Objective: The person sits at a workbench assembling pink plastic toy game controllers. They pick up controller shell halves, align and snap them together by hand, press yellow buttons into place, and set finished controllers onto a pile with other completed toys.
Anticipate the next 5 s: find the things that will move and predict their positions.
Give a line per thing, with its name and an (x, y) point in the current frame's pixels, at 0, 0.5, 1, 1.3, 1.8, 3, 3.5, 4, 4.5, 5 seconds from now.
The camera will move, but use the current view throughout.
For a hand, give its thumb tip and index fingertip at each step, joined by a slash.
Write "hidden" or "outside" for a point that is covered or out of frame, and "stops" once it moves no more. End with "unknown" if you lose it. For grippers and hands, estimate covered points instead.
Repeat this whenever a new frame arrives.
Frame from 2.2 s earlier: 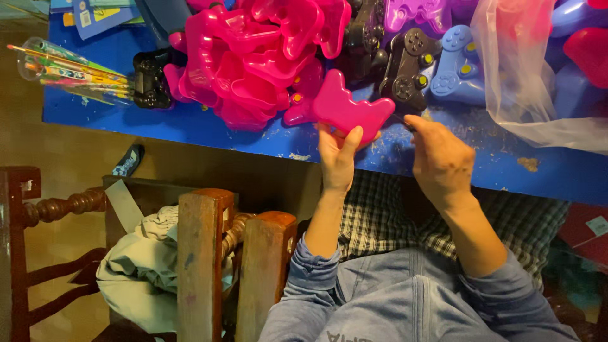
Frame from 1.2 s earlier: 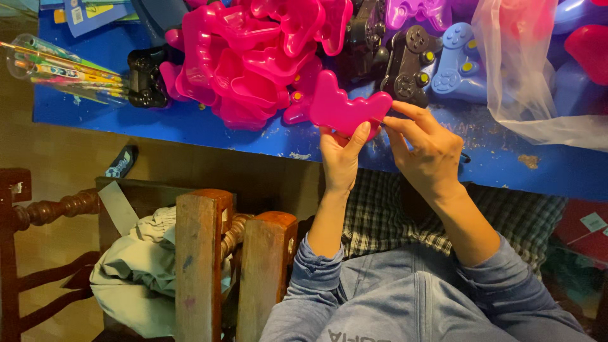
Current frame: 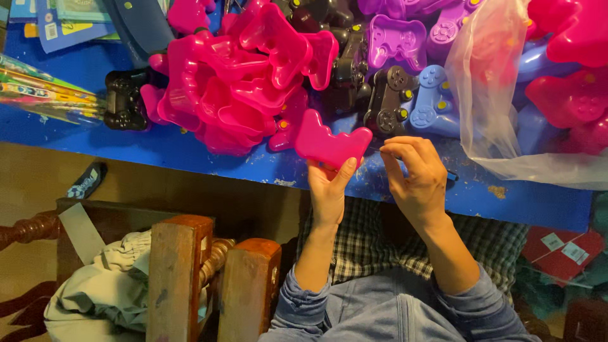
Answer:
blue craft knife: (410, 161) (401, 152) (403, 154) (402, 156) (401, 162) (401, 169) (407, 171) stops
right hand: (384, 153)/(386, 148) (369, 146)/(371, 140) (369, 146)/(370, 140) (369, 147)/(368, 141) (368, 156)/(368, 150) (367, 161)/(369, 158) (375, 155)/(377, 154) (376, 152)/(382, 154) (378, 149)/(384, 151) (378, 156)/(382, 156)

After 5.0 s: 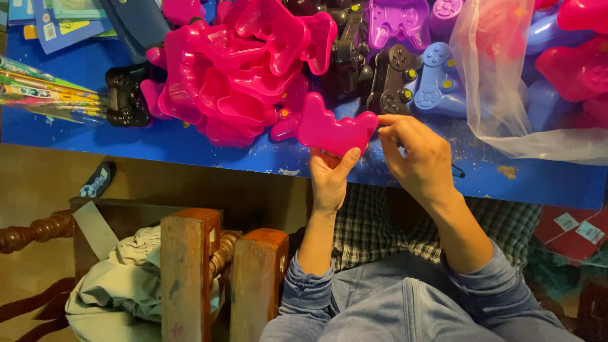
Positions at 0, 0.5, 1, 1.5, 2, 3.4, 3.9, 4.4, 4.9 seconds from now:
pink controller back shell: (335, 130) (336, 131) (337, 131) (333, 130) (334, 131) (376, 138) (419, 139) (402, 145) (360, 143)
blue craft knife: (415, 151) (414, 155) (415, 158) (408, 157) (409, 159) (447, 141) stops
left hand: (357, 150)/(337, 122) (357, 152)/(336, 123) (357, 151)/(338, 123) (351, 147)/(332, 122) (352, 148)/(332, 121) (385, 163)/(375, 152) (402, 195)/(417, 170) (392, 186)/(384, 175) (327, 139)/(323, 131)
right hand: (383, 136)/(387, 136) (378, 142)/(382, 139) (380, 141)/(386, 139) (380, 144)/(384, 141) (375, 148)/(380, 148) (384, 178)/(419, 113) (496, 110)/(414, 94) (440, 124)/(402, 93) (390, 161)/(375, 133)

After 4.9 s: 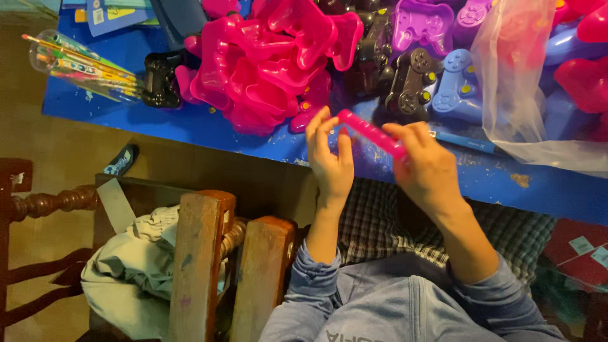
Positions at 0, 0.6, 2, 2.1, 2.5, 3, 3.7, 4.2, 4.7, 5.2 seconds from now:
pink controller back shell: (372, 135) (388, 135) (331, 154) (338, 159) (348, 163) (352, 163) (337, 152) (336, 153) (346, 162) (350, 163)
pink controller front shell with yellow buttons: (301, 24) (301, 24) (351, 123) (358, 134) (369, 149) (372, 153) (374, 155) (366, 155) (368, 153) (376, 151)
left hand: (341, 129)/(338, 121) (353, 134)/(333, 104) (313, 142)/(317, 115) (321, 145)/(321, 115) (339, 143)/(334, 118) (342, 143)/(337, 119) (314, 138)/(329, 118) (314, 138)/(333, 120) (338, 149)/(338, 117) (321, 137)/(348, 118)
right hand: (400, 155)/(387, 126) (403, 142)/(394, 144) (381, 150)/(376, 142) (390, 161)/(385, 153) (397, 173)/(394, 158) (413, 176)/(394, 135) (386, 178)/(388, 149) (374, 198)/(376, 156) (375, 191)/(379, 161) (379, 188)/(398, 148)

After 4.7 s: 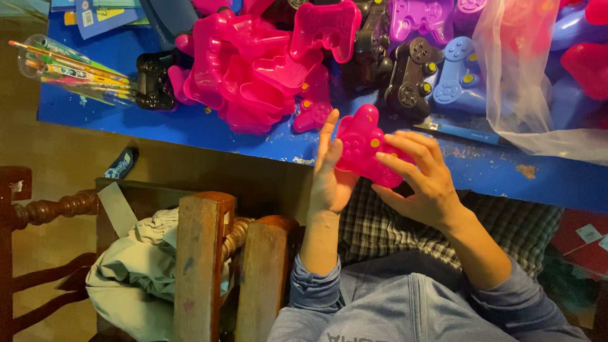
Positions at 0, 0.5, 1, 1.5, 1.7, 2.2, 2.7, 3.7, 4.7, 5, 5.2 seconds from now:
pink controller back shell: (346, 157) (350, 158) (356, 161) (357, 163) (367, 156) (359, 150) (361, 149) (368, 150) (375, 147) (372, 148) (382, 152)
pink controller front shell with yellow buttons: (368, 147) (377, 144) (375, 146) (373, 149) (385, 146) (417, 126) (404, 140) (381, 145) (379, 143) (373, 143) (383, 147)
left hand: (336, 144)/(336, 111) (319, 132)/(347, 111) (320, 135)/(351, 110) (322, 138)/(353, 110) (346, 140)/(352, 110) (323, 136)/(340, 110) (328, 138)/(345, 109) (329, 155)/(337, 119) (360, 141)/(370, 111) (358, 130)/(366, 107) (375, 137)/(373, 113)
right hand: (377, 186)/(379, 155) (381, 183)/(399, 141) (378, 186)/(396, 137) (383, 188)/(388, 147) (410, 164)/(398, 130) (449, 134)/(415, 121) (432, 168)/(416, 134) (413, 167)/(389, 135) (409, 159)/(409, 138) (434, 147)/(417, 134) (441, 137)/(419, 126)

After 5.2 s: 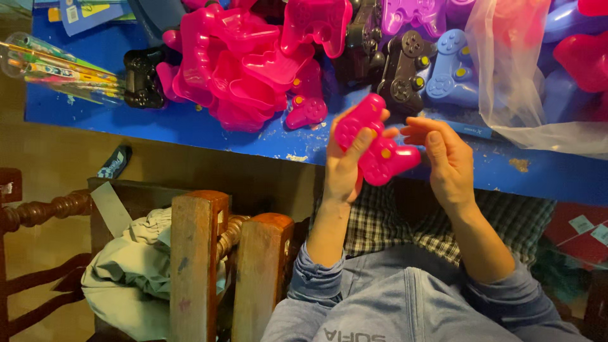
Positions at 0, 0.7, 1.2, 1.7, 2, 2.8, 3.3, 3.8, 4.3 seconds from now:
pink controller back shell: (373, 147) (373, 148) (365, 147) (369, 152) (368, 153) (366, 154) stops
pink controller front shell with yellow buttons: (374, 143) (375, 144) (367, 143) (371, 149) (370, 149) (368, 151) stops
blue craft knife: (458, 127) (458, 127) (449, 128) (428, 140) (418, 138) (415, 145) stops
left hand: (366, 133)/(365, 108) (367, 134)/(364, 108) (337, 124)/(349, 106) (360, 129)/(359, 115) (364, 130)/(358, 116) (363, 137)/(355, 122) (361, 141)/(352, 123) stops
right hand: (432, 132)/(410, 120) (418, 131)/(418, 110) (432, 132)/(437, 116) (412, 131)/(409, 115) (399, 127)/(401, 116) (389, 133)/(397, 133) (388, 135)/(395, 135) stops

